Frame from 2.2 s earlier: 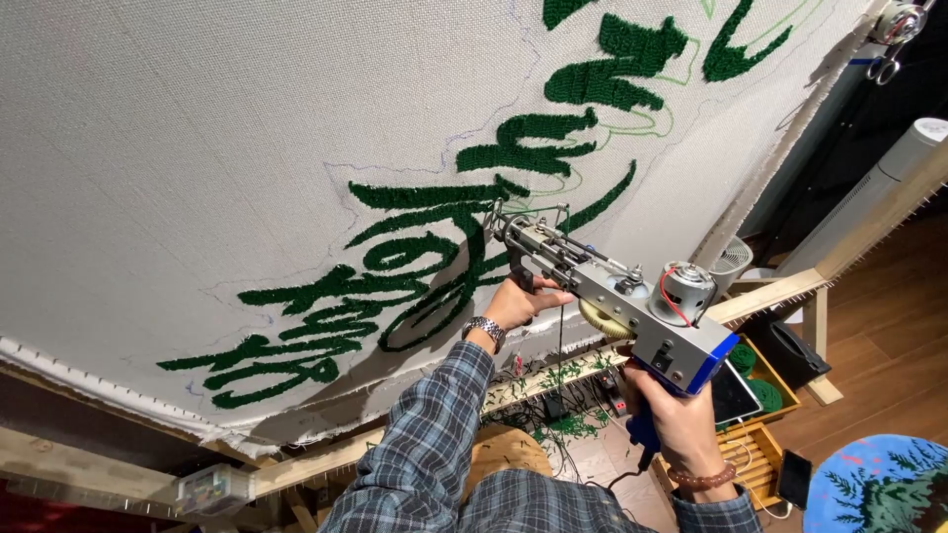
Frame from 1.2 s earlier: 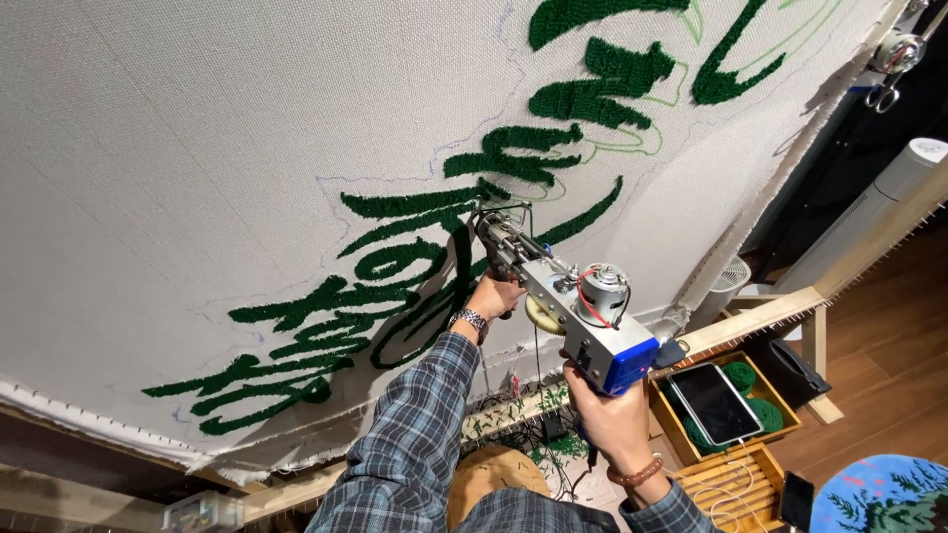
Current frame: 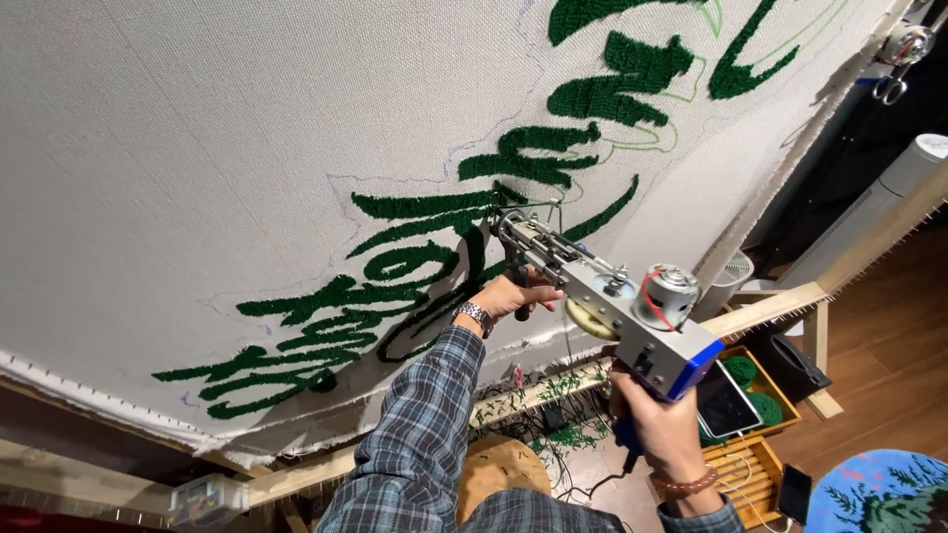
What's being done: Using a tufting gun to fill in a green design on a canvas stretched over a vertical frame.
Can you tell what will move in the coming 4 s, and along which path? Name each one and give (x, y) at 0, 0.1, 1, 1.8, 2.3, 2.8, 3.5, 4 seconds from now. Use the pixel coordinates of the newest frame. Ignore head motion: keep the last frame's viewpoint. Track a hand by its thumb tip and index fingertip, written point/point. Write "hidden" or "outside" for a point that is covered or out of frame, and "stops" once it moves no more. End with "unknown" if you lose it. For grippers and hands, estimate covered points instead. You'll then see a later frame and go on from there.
silver and blue tufting gun: (610, 303) (621, 308) (634, 332) (612, 317) (581, 299) (576, 292) (593, 292) (639, 317)
left hand: (561, 296)/(544, 295) (559, 291)/(561, 300) (577, 320)/(571, 324) (567, 312)/(558, 315) (539, 276)/(530, 288) (526, 269)/(520, 278) (547, 281)/(545, 288) (576, 296)/(571, 309)
right hand: (616, 378)/(624, 367) (629, 388)/(642, 368) (642, 410)/(653, 389) (622, 391)/(634, 376) (578, 367)/(584, 364) (573, 354)/(577, 344) (603, 364)/(615, 346) (648, 398)/(652, 380)

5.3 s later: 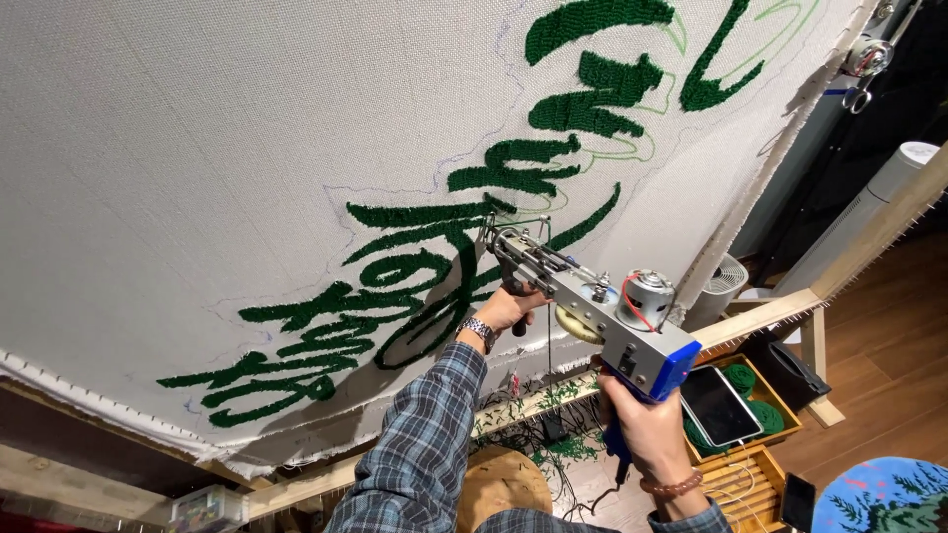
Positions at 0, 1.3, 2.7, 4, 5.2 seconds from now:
silver and blue tufting gun: (592, 311) (586, 301) (620, 325) (575, 292) (634, 329)
left hand: (549, 295)/(546, 301) (542, 280)/(532, 288) (570, 325)/(564, 320) (527, 273)/(524, 282) (579, 314)/(570, 320)
right hand: (602, 380)/(611, 372) (590, 369)/(596, 359) (633, 397)/(637, 387) (573, 354)/(577, 363) (646, 405)/(655, 392)

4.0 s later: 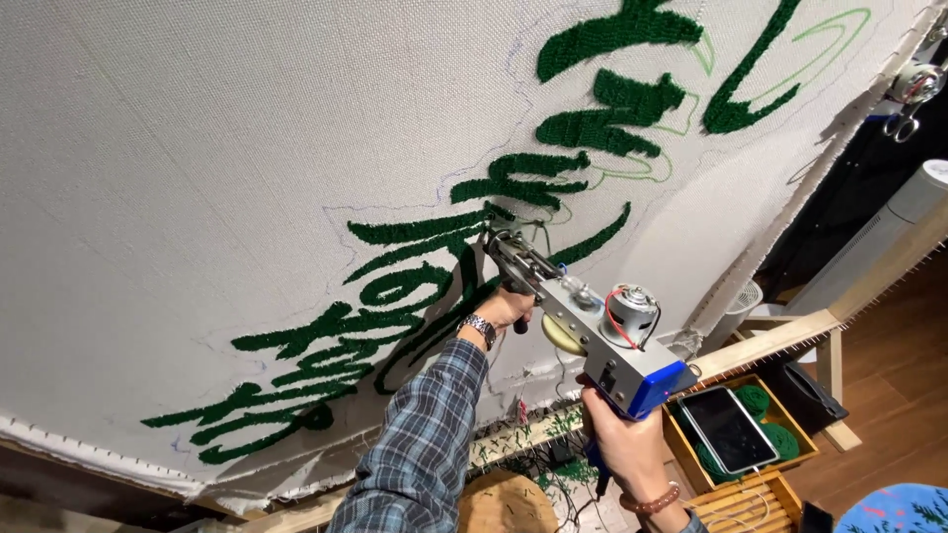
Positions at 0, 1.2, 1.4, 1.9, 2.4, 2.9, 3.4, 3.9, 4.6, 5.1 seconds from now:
silver and blue tufting gun: (585, 321) (650, 367) (641, 366) (632, 357) (599, 335) (583, 319) (596, 326) (639, 351) (634, 358) (625, 350)
left hand: (534, 297)/(530, 306) (591, 348)/(580, 354) (588, 354)/(579, 359) (584, 349)/(575, 353) (554, 317)/(539, 333) (537, 303)/(528, 311) (548, 307)/(528, 319) (584, 325)/(575, 336) (581, 344)/(576, 352) (576, 337)/(562, 339)
right hand: (584, 392)/(588, 401) (664, 452)/(673, 436) (655, 450)/(659, 435) (648, 439)/(650, 435) (607, 412)/(611, 410) (581, 390)/(583, 394) (594, 400)/(593, 414) (651, 433)/(656, 433) (647, 441)/(649, 447) (634, 427)/(641, 435)

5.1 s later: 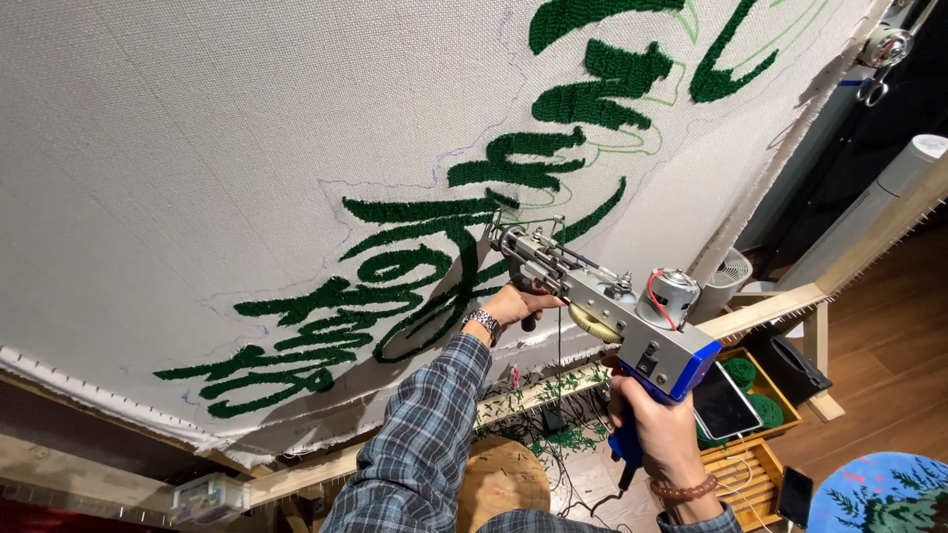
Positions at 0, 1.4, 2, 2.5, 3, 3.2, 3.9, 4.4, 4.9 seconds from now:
silver and blue tufting gun: (610, 311) (593, 294) (641, 322) (628, 322) (619, 311) (601, 304) (573, 288) (586, 294) (632, 310)
left hand: (565, 301)/(552, 305) (553, 274)/(529, 293) (581, 303)/(557, 306) (571, 308)/(567, 316) (569, 305)/(565, 303) (558, 293)/(550, 306) (527, 270)/(527, 270) (535, 279)/(532, 290) (576, 295)/(562, 315)
right hand: (615, 379)/(621, 386) (600, 364)/(606, 358) (652, 399)/(660, 394) (639, 398)/(645, 396) (630, 381)/(637, 395) (613, 376)/(617, 373) (573, 352)/(580, 356) (590, 362)/(593, 361) (649, 387)/(654, 378)

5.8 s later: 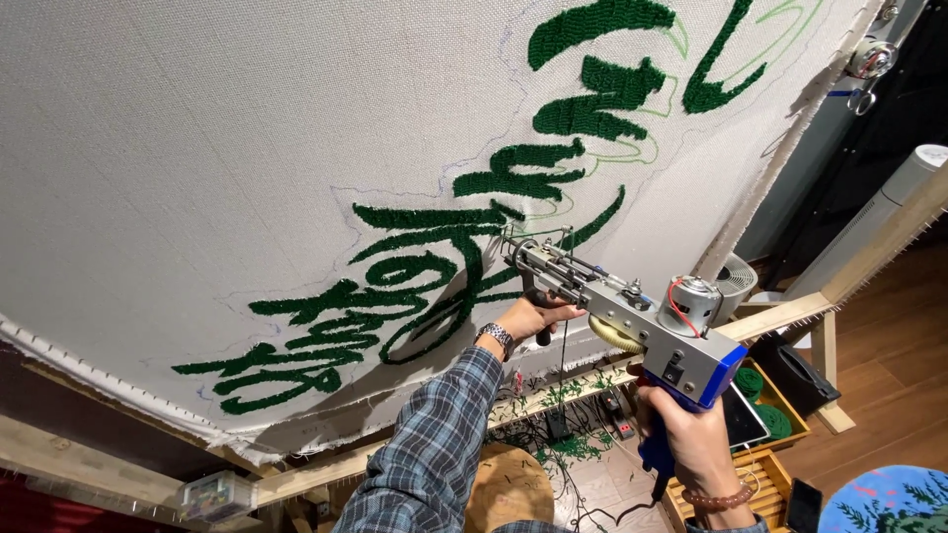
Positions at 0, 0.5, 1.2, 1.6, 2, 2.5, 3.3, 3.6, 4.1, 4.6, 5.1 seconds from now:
silver and blue tufting gun: (630, 317) (608, 304) (578, 285) (589, 290) (631, 311) (642, 321) (621, 305) (598, 295) (584, 287) (599, 291) (635, 307)
left hand: (579, 312)/(580, 313) (560, 294)/(561, 303) (542, 266)/(528, 282) (548, 276)/(536, 288) (577, 301)/(558, 301) (587, 314)/(575, 317) (576, 306)/(563, 307) (559, 286)/(543, 298) (537, 280)/(530, 279) (562, 283)/(543, 289) (577, 295)/(576, 299)
right hand: (641, 390)/(646, 399) (616, 374)/(624, 369) (576, 348)/(580, 353) (593, 354)/(596, 354) (647, 385)/(651, 377) (654, 395)/(659, 393) (630, 375)/(640, 381) (601, 361)/(606, 358) (582, 347)/(588, 343) (601, 352)/(605, 354) (646, 377)/(654, 380)

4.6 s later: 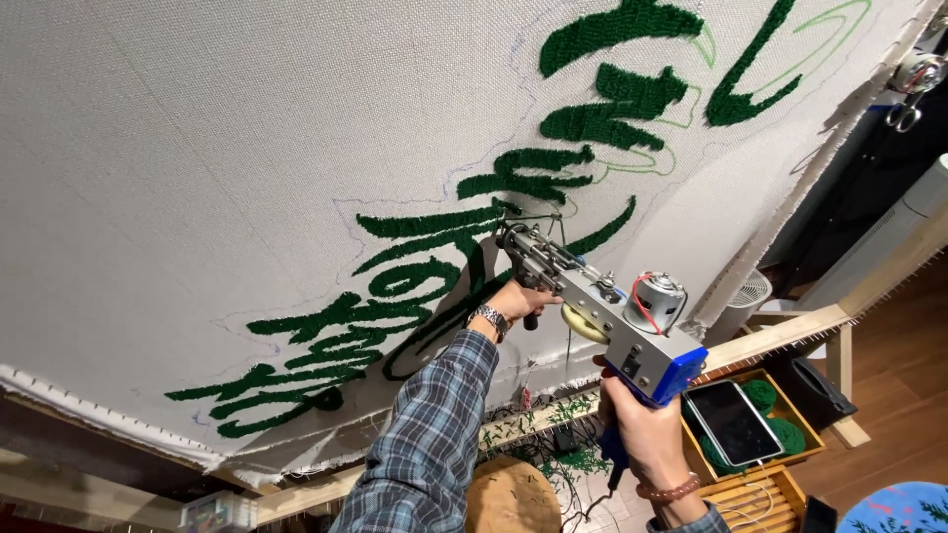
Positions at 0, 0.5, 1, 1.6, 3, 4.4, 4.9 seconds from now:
silver and blue tufting gun: (603, 311) (642, 333) (673, 338) (666, 340) (642, 329) (650, 330) (599, 318)
left hand: (565, 298)/(544, 304) (581, 317)/(579, 320) (608, 314)/(603, 323) (601, 337)/(595, 337) (586, 334)/(589, 326) (587, 333)/(590, 324) (552, 299)/(545, 312)
right hand: (606, 381)/(610, 383) (653, 412)/(662, 415) (684, 419)/(688, 425) (676, 421)/(685, 427) (655, 407)/(666, 419) (662, 406)/(670, 413) (604, 392)/(610, 384)

